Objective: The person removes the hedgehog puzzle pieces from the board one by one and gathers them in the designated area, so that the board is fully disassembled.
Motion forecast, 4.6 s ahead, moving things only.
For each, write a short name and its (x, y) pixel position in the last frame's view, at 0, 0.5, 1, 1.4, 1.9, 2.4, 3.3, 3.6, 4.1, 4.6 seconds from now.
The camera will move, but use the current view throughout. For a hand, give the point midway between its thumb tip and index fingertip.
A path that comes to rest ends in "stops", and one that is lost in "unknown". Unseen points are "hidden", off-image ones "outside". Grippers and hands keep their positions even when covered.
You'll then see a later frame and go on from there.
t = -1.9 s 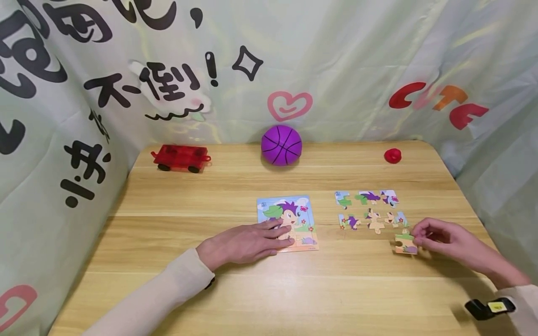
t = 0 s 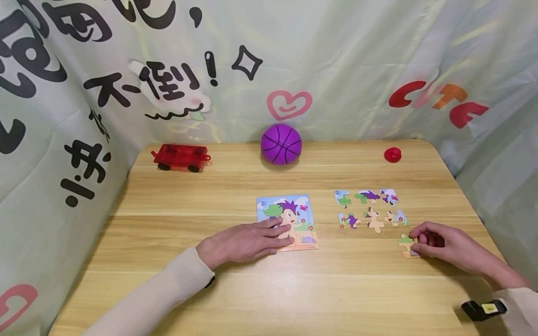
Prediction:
right hand: (418, 244) (418, 244) (404, 225) (366, 223) (317, 235) (304, 239) stops

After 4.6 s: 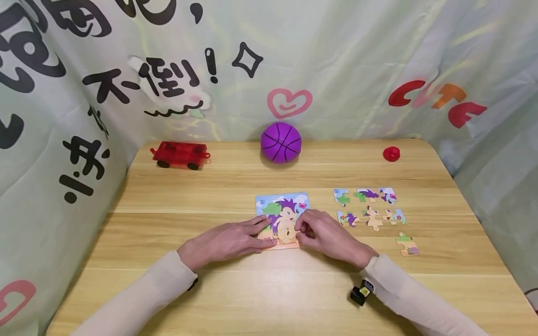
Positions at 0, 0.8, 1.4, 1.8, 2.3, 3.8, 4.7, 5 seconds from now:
peach hedgehog belly puzzle piece: (287, 234) (323, 228) (371, 234) (382, 240) (379, 244) stops
right hand: (302, 236) (340, 231) (389, 239) (401, 244) (398, 247) (397, 250) stops

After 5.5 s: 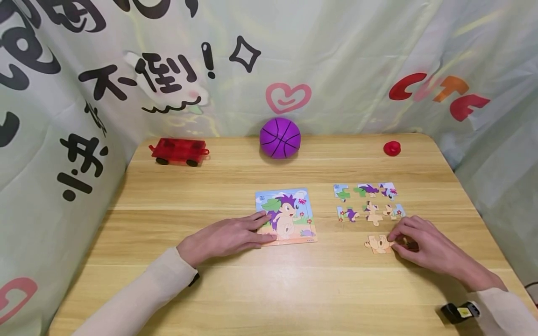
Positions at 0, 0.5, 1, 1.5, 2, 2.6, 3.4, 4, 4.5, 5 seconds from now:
corner puzzle piece with red apples: hidden hidden hidden hidden (266, 233) (266, 233) (266, 233) (267, 232) (301, 222) (349, 228)
left hand: (272, 244) (272, 245) (271, 244) (272, 245) (272, 245) (265, 249) (261, 254) stops
right hand: (399, 247) (399, 246) (374, 230) (311, 224) (285, 233) (285, 234) (281, 229) (284, 227) (313, 218) (361, 226)

